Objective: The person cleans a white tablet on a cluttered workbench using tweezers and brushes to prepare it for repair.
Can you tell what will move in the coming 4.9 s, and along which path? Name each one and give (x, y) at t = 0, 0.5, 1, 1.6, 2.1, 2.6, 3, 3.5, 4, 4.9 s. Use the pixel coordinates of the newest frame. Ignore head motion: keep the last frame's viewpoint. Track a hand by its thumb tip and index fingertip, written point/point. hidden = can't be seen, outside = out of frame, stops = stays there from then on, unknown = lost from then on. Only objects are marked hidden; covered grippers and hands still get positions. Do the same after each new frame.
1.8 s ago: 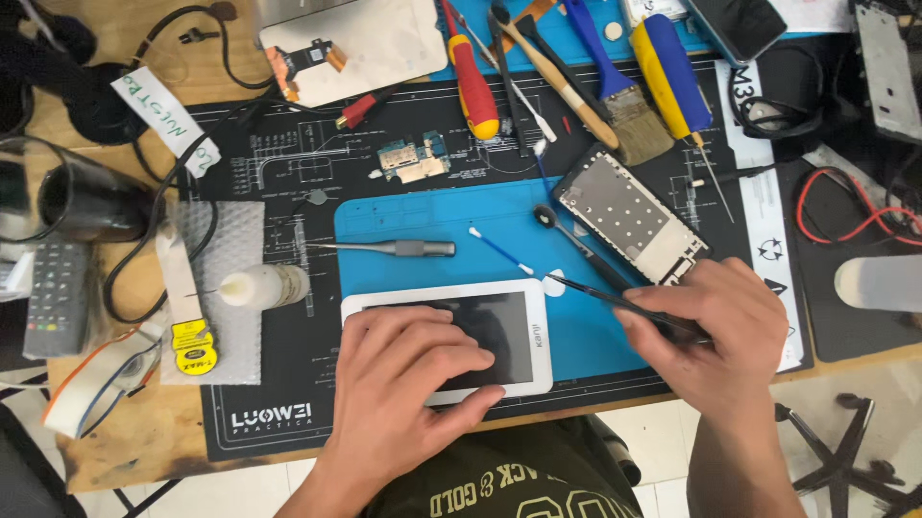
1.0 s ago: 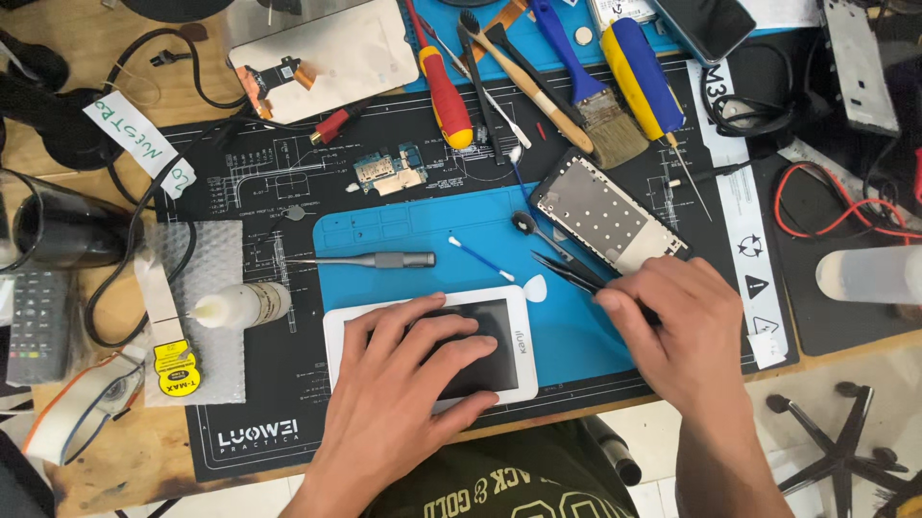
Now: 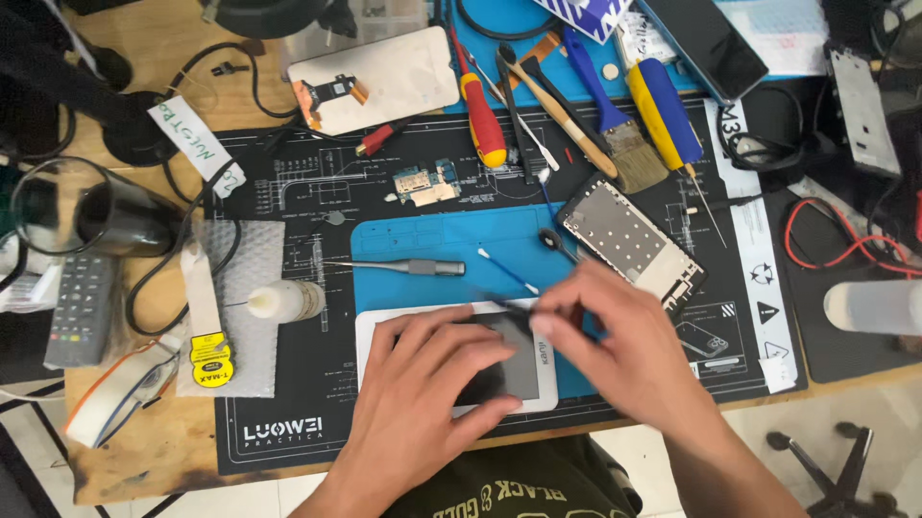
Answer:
black tweezers: (530, 315) (492, 342) (418, 341) (422, 342) (414, 339) (418, 324) (457, 342) (530, 336) (528, 337) (491, 367)
gray metal tweezers: (408, 266) (408, 266) (399, 267) (500, 208) (538, 157) (566, 243) (739, 274) (664, 312) (696, 261) (606, 236)
phone frame with perforated metal plate: (631, 245) (631, 245) (631, 245) (631, 245) (631, 245) (631, 245) (631, 245) (631, 245) (647, 243) (540, 249)
left hand: (524, 404)/(509, 360) (483, 380)/(466, 382) (427, 386)/(401, 406) (438, 374)/(410, 397) (430, 377)/(405, 397) (431, 361)/(411, 381) (475, 369)/(460, 398) (533, 374)/(519, 386) (531, 377)/(505, 389) (487, 387)/(460, 418)
right hand: (536, 328)/(540, 328) (487, 375)/(510, 372) (424, 289)/(437, 265) (516, 228)/(528, 207) (532, 200)/(534, 192) (575, 242)/(558, 253) (750, 270)/(749, 276) (626, 325)/(648, 309) (631, 320)/(688, 255) (578, 306)/(589, 223)

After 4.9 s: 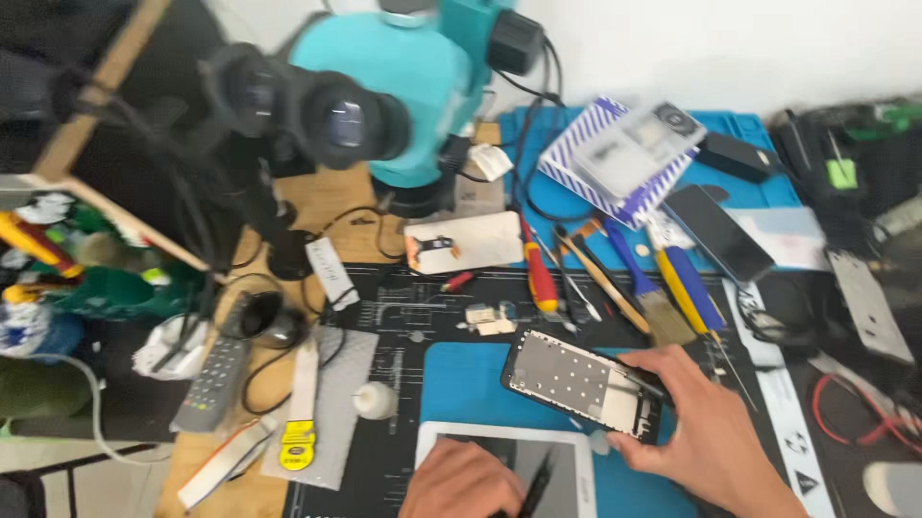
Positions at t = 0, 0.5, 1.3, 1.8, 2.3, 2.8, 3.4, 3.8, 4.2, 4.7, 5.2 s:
black tweezers: (537, 486) (512, 494) (521, 498) (515, 468) (562, 473) (563, 475) stops
gray metal tweezers: (641, 381) (490, 320) (606, 400) (682, 453) (713, 494) (679, 457) (681, 463) (684, 467) (686, 465) (688, 466) (694, 513)
phone frame with perforated metal plate: (582, 386) (447, 332) (413, 321) stops
black toothbrush: hidden hidden hidden (634, 429) (693, 432) (663, 413) (657, 373) stops
left hand: (534, 503)/outside outside outside (511, 504)/(489, 517) (558, 512)/outside (557, 513)/outside (558, 517)/outside stops
right hand: (616, 446)/(625, 367) (483, 382)/(490, 311) (437, 373)/(455, 300) (650, 481)/(671, 462) (701, 513)/outside (663, 467)/(685, 476) (668, 471)/(694, 491) (674, 474)/(697, 497) (667, 470)/(690, 485) (667, 472)/(696, 489) outside/(685, 517)

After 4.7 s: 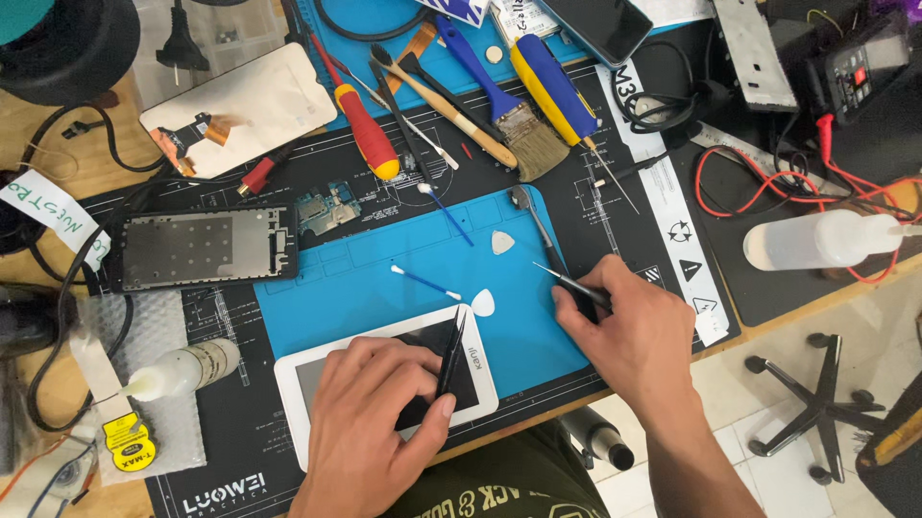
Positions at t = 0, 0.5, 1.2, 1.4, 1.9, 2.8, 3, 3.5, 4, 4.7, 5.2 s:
black tweezers: (451, 355) (451, 358) (453, 359) (453, 359) (452, 360) (449, 363) (452, 370) (450, 378) (447, 375) (450, 362) (511, 269)
gray metal tweezers: (581, 288) (579, 340) (527, 257) (524, 258) (552, 257) stops
white plastic pick: (483, 302) (483, 302) (483, 302) (483, 302) (483, 302) (477, 306) (485, 305) (437, 295) (346, 276) stops
translucent plastic pick: (501, 242) (501, 242) (501, 242) (501, 242) (500, 245) (481, 303) (487, 302) (437, 292) (345, 271) (343, 264) (343, 264)
left hand: (449, 400)/(428, 412) (449, 403)/(425, 417) (450, 404)/(426, 415) (450, 405)/(426, 417) (449, 407)/(425, 419) (445, 405)/(420, 418) (450, 411)/(421, 420) (445, 421)/(417, 427) (444, 418)/(415, 426) (470, 406)/(455, 418) (475, 405)/(476, 407)
right hand: (562, 301)/(590, 306) (581, 351)/(577, 345) (541, 274)/(542, 264) (540, 275)/(540, 267) (507, 261)/(517, 253) (494, 318)/(494, 307) (491, 314)/(501, 298) (455, 301)/(453, 301) (374, 289)/(354, 263) (458, 403)/(471, 394) (517, 287)/(546, 302)

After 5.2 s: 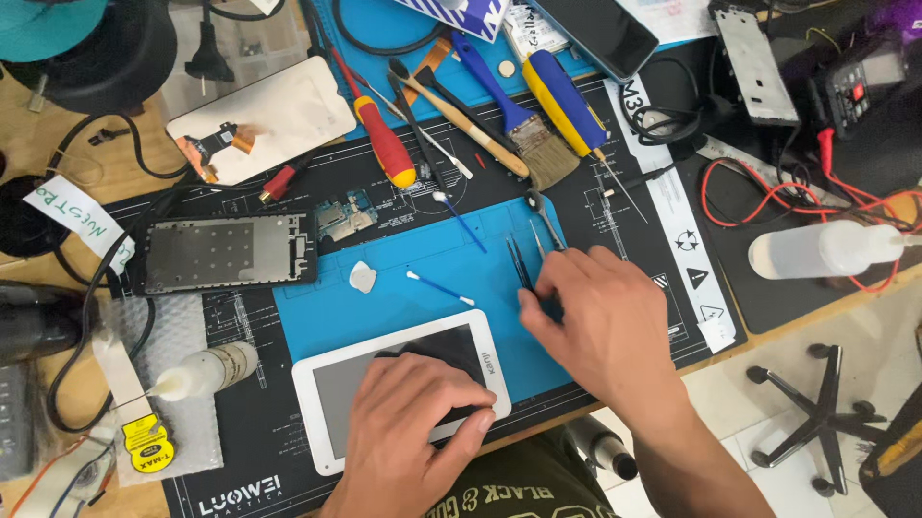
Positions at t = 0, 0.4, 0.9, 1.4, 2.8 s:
black tweezers: (523, 276) (516, 262) (525, 296) stops
blue and yellow rotary tool: (565, 104) (565, 104) (565, 104) (556, 110) (536, 181)
left hand: (491, 409)/(491, 411) (484, 409)/(495, 407) (491, 418)/(492, 408) (517, 412)/(517, 409) (532, 434)/(531, 433)
right hand: (529, 294)/(557, 309) (523, 292)/(571, 308) (632, 230)/(651, 237) (641, 219)/(648, 229) (530, 216)/(556, 161)

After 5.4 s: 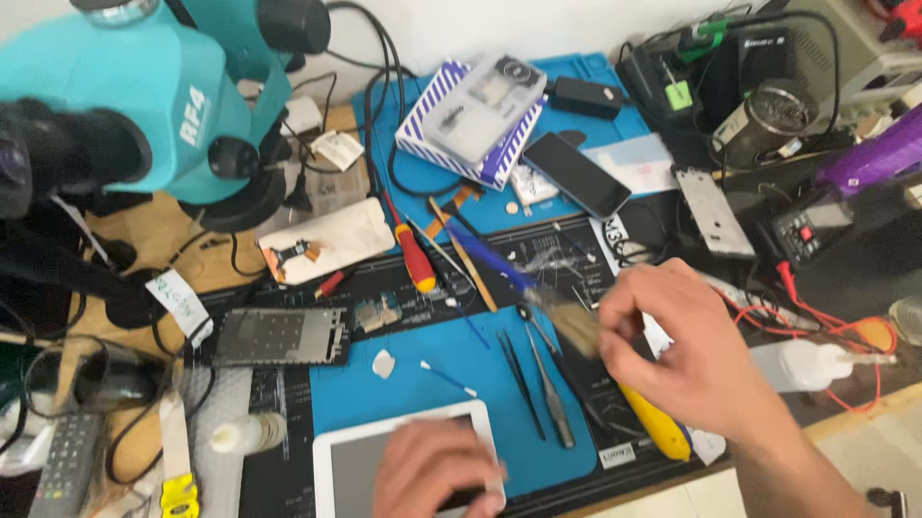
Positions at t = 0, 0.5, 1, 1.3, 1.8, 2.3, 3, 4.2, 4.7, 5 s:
white tablet: (408, 468) (408, 468) (409, 479) (401, 496) outside outside outside outside outside outside
blue-handled paintbrush: (527, 288) (486, 445) (552, 407) (550, 356) (442, 443) (403, 486) outside (411, 490) (519, 480) outside
small blue silicone mat: (449, 399) (449, 399) (449, 399) (449, 399) (449, 399) (449, 399) (449, 399) (449, 399) (468, 430) (463, 429)
left hand: (502, 491)/(496, 476) (489, 485)/(488, 499) outside/(463, 421) outside/(403, 441) outside/(243, 474) outside outside outside outside outside/(261, 504)
right hand: (606, 345)/(618, 351) (587, 477)/(541, 410) (596, 412)/(572, 392) (596, 412)/(604, 378) (444, 483)/(451, 473) (400, 514)/(424, 507) outside (441, 510)/(441, 494) (536, 475)/(546, 480) outside

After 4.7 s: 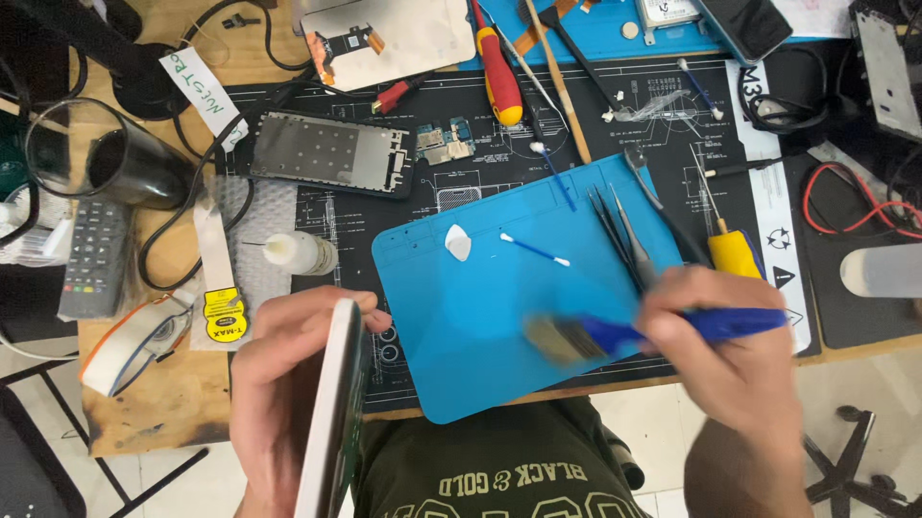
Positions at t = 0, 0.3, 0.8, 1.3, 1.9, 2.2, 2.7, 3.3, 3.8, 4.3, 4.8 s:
white tablet: (336, 413) (334, 402) (334, 403) (422, 331) (390, 309) (357, 319) (224, 365) (113, 493) (101, 493) (225, 440) (321, 379)
blue-handled paintbrush: (619, 334) (563, 393) (576, 268) (648, 339) (658, 322) (582, 308) (479, 306) (386, 344) (475, 340) (481, 372) (577, 350)
small blue silicone mat: (533, 285) (532, 282) (523, 254) stops
left hand: (308, 401)/(334, 330) (331, 382)/(335, 313) (365, 401)/(353, 316) (372, 389)/(456, 258) (324, 307)/(400, 228) (274, 332)/(389, 237) (42, 413)/(298, 256) (156, 430)/(303, 383) (121, 464)/(251, 384) (224, 417)/(369, 361) (287, 355)/(421, 315)
right hand: (642, 331)/(639, 340) (568, 430)/(585, 412) (612, 305)/(622, 290) (653, 361)/(659, 335) (672, 393)/(683, 354) (606, 367)/(606, 333) (514, 378)/(503, 354) (422, 417)/(418, 397) (501, 387)/(520, 390) (533, 402)/(517, 381) (641, 390)/(618, 367)

